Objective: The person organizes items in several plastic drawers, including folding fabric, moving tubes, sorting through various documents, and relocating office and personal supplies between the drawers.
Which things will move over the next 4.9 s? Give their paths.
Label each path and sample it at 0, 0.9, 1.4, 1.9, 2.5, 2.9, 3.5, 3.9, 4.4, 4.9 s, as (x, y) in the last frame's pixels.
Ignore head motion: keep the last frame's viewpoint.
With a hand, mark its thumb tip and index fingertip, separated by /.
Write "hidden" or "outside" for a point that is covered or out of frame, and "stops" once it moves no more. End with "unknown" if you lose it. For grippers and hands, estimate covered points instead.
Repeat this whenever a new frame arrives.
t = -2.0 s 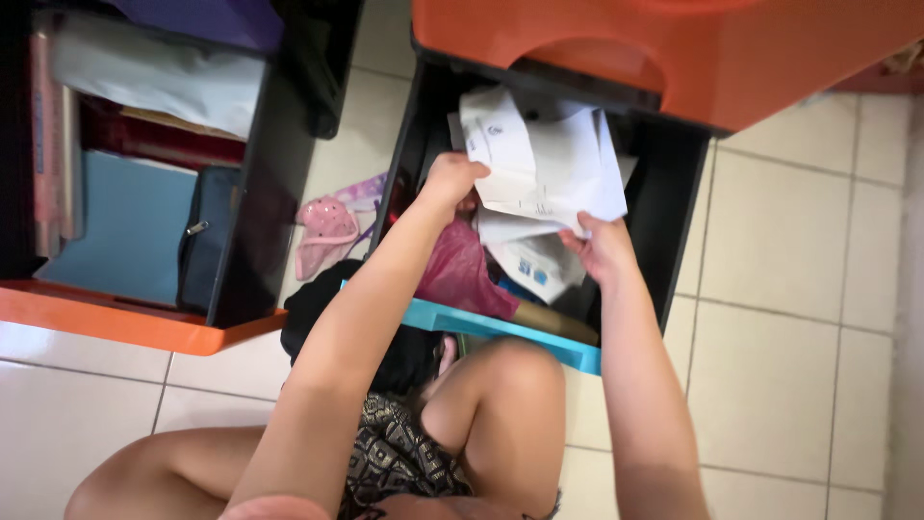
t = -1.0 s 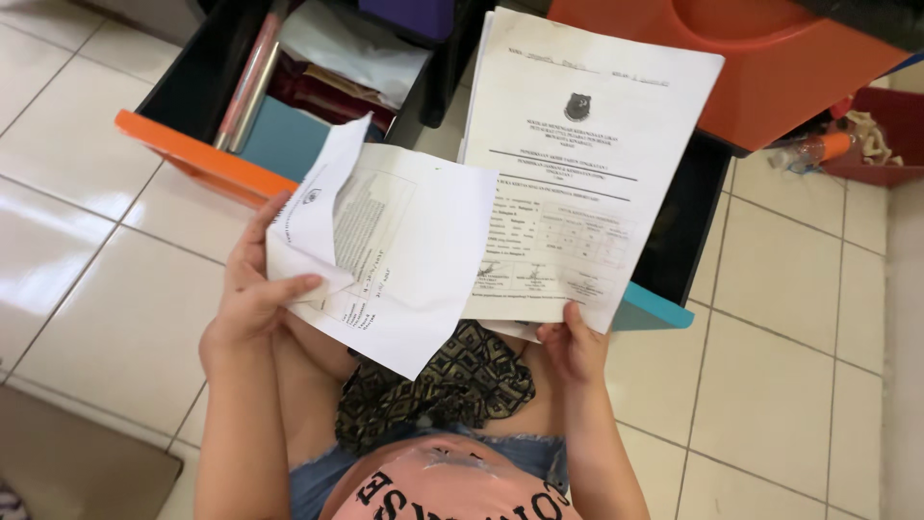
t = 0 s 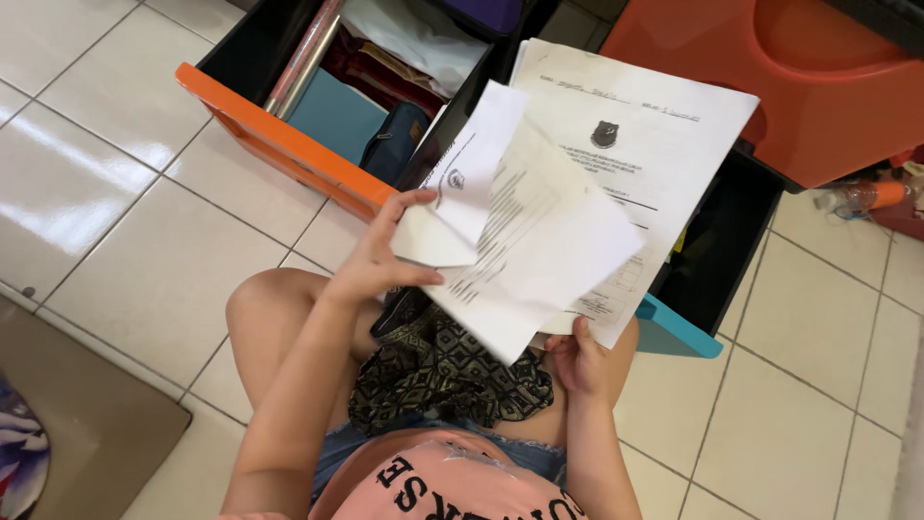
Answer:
creased printed sheet: (513, 231) (466, 233) (520, 251) (559, 286) (523, 374) (524, 457) (379, 438) (344, 316) (432, 392) hidden
exam booklet with crest: (635, 166) (624, 178) (628, 168) (609, 174) (583, 306) (529, 348) (468, 351) (433, 299) (432, 288) (382, 252)
report sheets with printed table: hidden hidden hidden hidden (592, 197) (606, 198) (589, 200) (615, 261) (653, 303) (629, 310)
left hand: (431, 268)/(429, 201) (370, 173)/(378, 166) (459, 199)/(456, 186) (517, 216)/(505, 197) (525, 262)/(516, 259) (482, 259)/(467, 271) (428, 233)/(437, 254) (458, 213)/(462, 233) (462, 212)/(465, 224) (434, 184)/(460, 205)
right hand: (583, 320)/(583, 296) (576, 322)/(562, 306) (595, 324)/(580, 295) (600, 322)/(591, 299) (598, 331)/(582, 312) (584, 320)/(573, 303) (584, 307)/(585, 298) (617, 364)/(593, 310) (622, 357)/(642, 330) (619, 360)/(635, 333)

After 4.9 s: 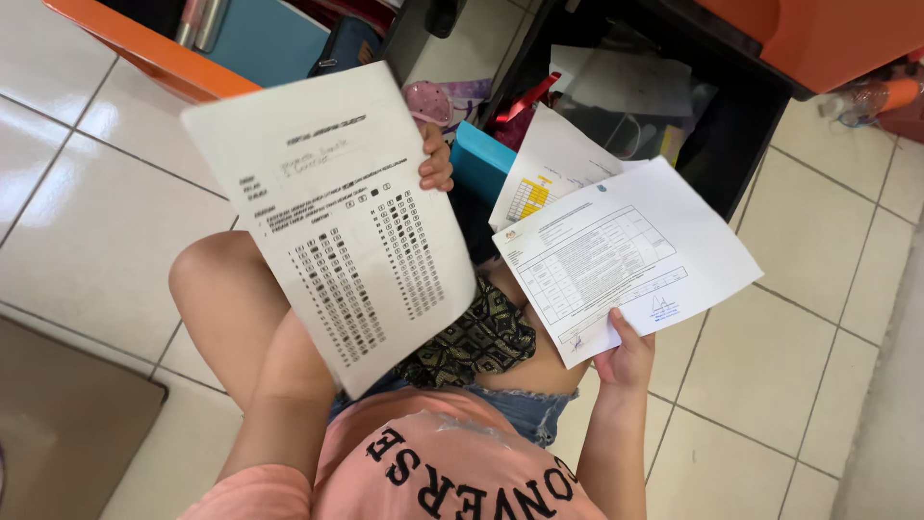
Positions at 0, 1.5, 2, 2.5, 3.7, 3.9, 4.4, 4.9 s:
creased printed sheet: hidden (299, 297) (348, 296) (370, 332) (411, 218) (367, 219) (346, 211) (346, 211)
exam booklet with crest: (339, 224) (389, 259) (408, 278) (421, 287) (447, 203) (444, 209) (389, 171) (389, 171)
report sheets with printed table: (624, 260) (690, 437) (686, 265) (583, 236) (588, 275) (590, 271) (573, 262) (562, 270)
left hand: (392, 136)/(427, 159) (482, 180)/(513, 203) (483, 207)/(511, 227) (488, 210)/(509, 221) (513, 275)/(519, 248) (493, 246)/(485, 218) (520, 162)/(523, 144) (470, 142)/(492, 128)
right hand: (613, 314)/(630, 283) (700, 409)/(677, 372) (687, 316)/(690, 291) (627, 275)/(637, 266) (536, 218)/(527, 202) (549, 223)/(553, 205) (629, 176)/(617, 179) (634, 190)/(597, 191)

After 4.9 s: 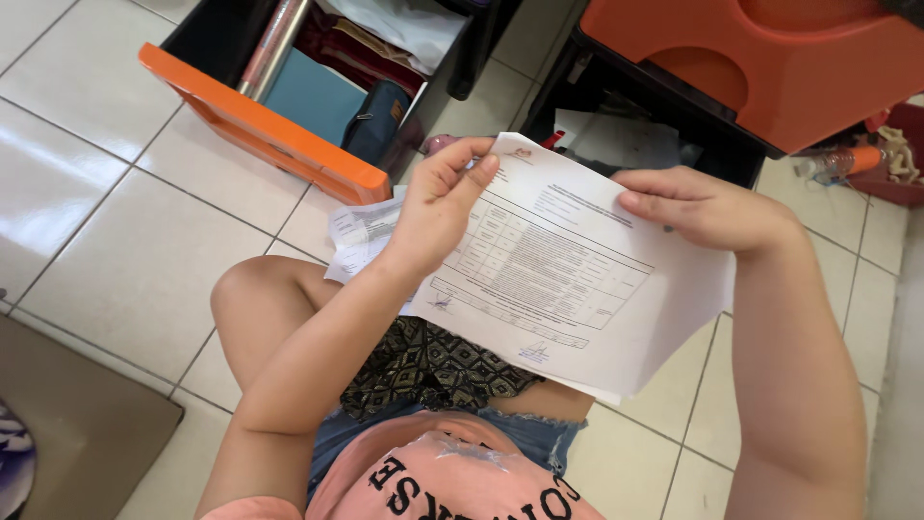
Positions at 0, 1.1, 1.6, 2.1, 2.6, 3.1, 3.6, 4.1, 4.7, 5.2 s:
creased printed sheet: (361, 235) (361, 235) (361, 235) (361, 235) (361, 235) (361, 235) (361, 235) (361, 235) (361, 235) (438, 288)
exam booklet with crest: (417, 187) (417, 187) (417, 187) (417, 187) (417, 187) (417, 187) (417, 187) (417, 187) (432, 220) (516, 211)
report sheets with printed table: (563, 267) (562, 234) (536, 262) (480, 283) (410, 158) (225, 23) (302, 57) (335, 85) (293, 97) (293, 97)
left hand: (491, 158)/(508, 149) (493, 207)/(507, 176) (491, 211)/(489, 175) (396, 252)/(384, 214) (292, 152)/(284, 130) (188, 18)/outside (290, 80)/(269, 67) (291, 45)/(271, 14) (337, 199)/(287, 180) (376, 239)/(379, 211)
right hand: (621, 202)/(591, 206) (619, 171)/(606, 188) (579, 216)/(579, 211) (562, 252)/(553, 250) (500, 132)/(490, 131) (362, 97)/(342, 87) (373, 111)/(363, 118) (370, 115)/(358, 121) (459, 174)/(452, 156) (577, 164)/(582, 138)

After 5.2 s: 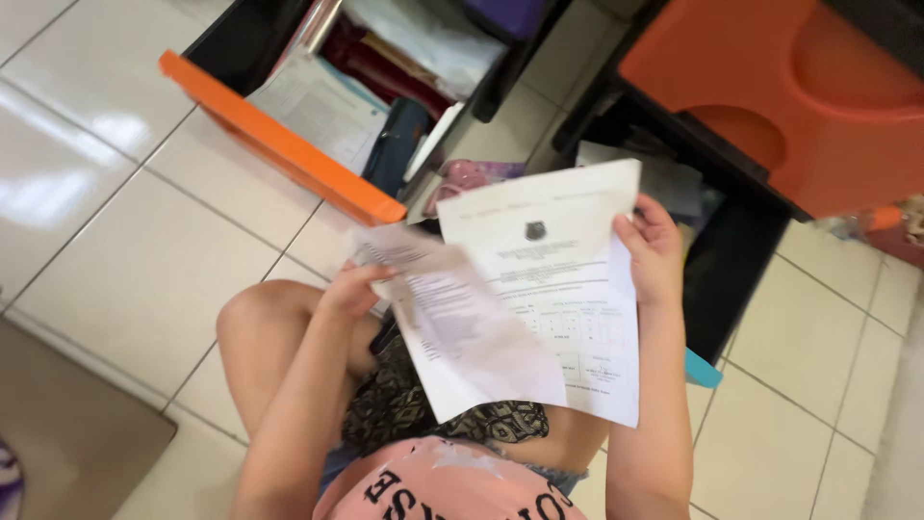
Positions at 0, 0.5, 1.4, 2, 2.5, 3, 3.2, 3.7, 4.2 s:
creased printed sheet: (455, 325) (536, 317) (527, 280) (531, 267) (523, 256) (387, 363) (377, 368) (511, 290) (613, 324)
exam booklet with crest: (556, 282) (624, 314) (579, 306) (583, 304) (571, 292) (552, 279) (550, 271) (575, 290) (685, 326)
left hand: (400, 272)/(404, 243) (508, 276)/(504, 267) (573, 300)/(578, 272) (588, 347)/(569, 298) (564, 331)/(555, 293) (450, 235)/(475, 207) (440, 234)/(471, 204) (563, 344)/(573, 337) (582, 303)/(590, 252)
right hand: (607, 222)/(614, 196) (655, 332)/(629, 291) (560, 354)/(571, 302) (550, 354)/(555, 306) (577, 341)/(565, 282) (669, 296)/(644, 272) (682, 298)/(659, 264) (566, 294)/(564, 275) (655, 335)/(663, 303)

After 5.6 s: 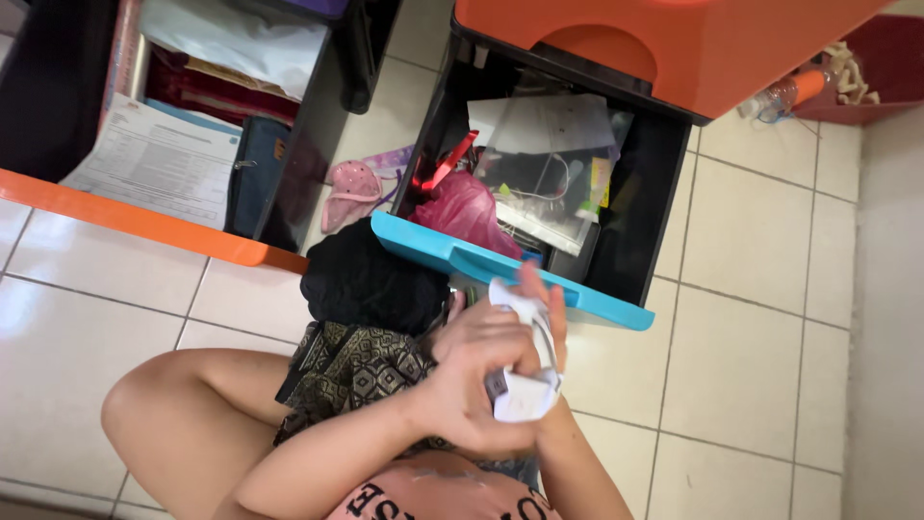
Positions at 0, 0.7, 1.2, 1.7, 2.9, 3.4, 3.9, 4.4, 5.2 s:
creased printed sheet: (523, 354) (752, 209) (893, 50) hidden hidden hidden hidden hidden hidden
exam booklet with crest: (528, 361) (759, 210) (893, 50) hidden hidden hidden hidden hidden hidden
clear plastic envelope folder: (546, 176) (546, 176) (546, 176) (553, 172) (147, 192) (89, 102) (113, 120) (123, 126) (184, 169)
dark blue pencil case: (257, 176) (257, 176) (257, 176) (257, 176) hidden (247, 162) (257, 164) (262, 161) (244, 108)
left hand: (532, 414)/(518, 375) (547, 269)/(534, 206) (514, 257)/(508, 219) (516, 204)/(514, 170) (67, 242)/outside (36, 155)/outside (27, 134)/outside (17, 132)/outside (169, 177)/(138, 153)
right hand: (462, 354)/(500, 285) (721, 232)/(724, 217) (859, 90)/(878, 83) (549, 243)/(529, 192) (362, 224)/(313, 210) (238, 225)/(216, 212) (264, 212)/(242, 211) (262, 203)/(231, 201) (239, 105)/(222, 93)

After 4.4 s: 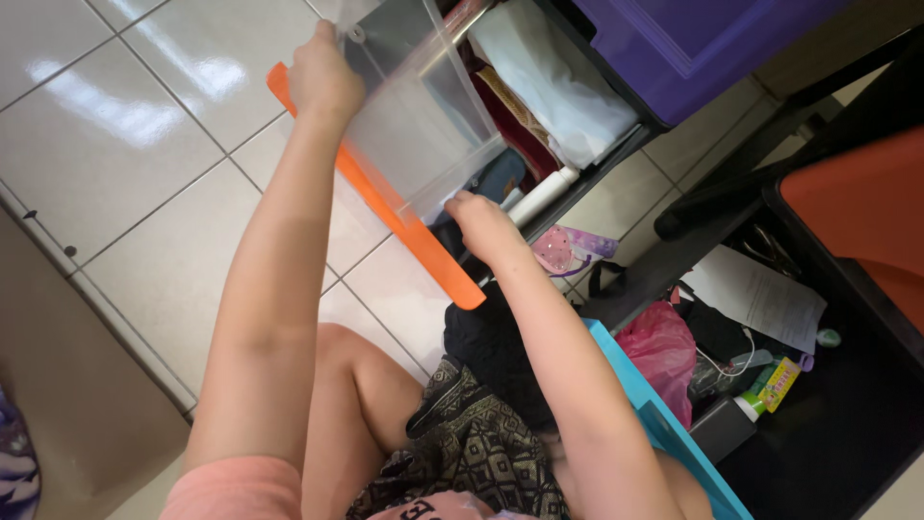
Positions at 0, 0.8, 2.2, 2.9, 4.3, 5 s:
clear plastic envelope folder: (411, 108) (416, 156) (408, 139) (414, 144) stops
dark blue pencil case: (488, 188) (532, 159) (552, 251) (549, 256) (566, 275) (566, 275)
pink plastic bag: (660, 354) (660, 354) (660, 354) (660, 354) (634, 362) (712, 316)
left hand: (340, 78)/(331, 37) (400, 156)/(388, 122) (449, 260)/(472, 240) (467, 265)/(465, 251) (632, 341)/(637, 336) (712, 294)/(725, 286)
right hand: (475, 232)/(451, 215) (556, 173)/(557, 162) (536, 296)/(536, 285) (520, 307)/(521, 283) (660, 392)/(647, 366) (727, 368)/(725, 328)

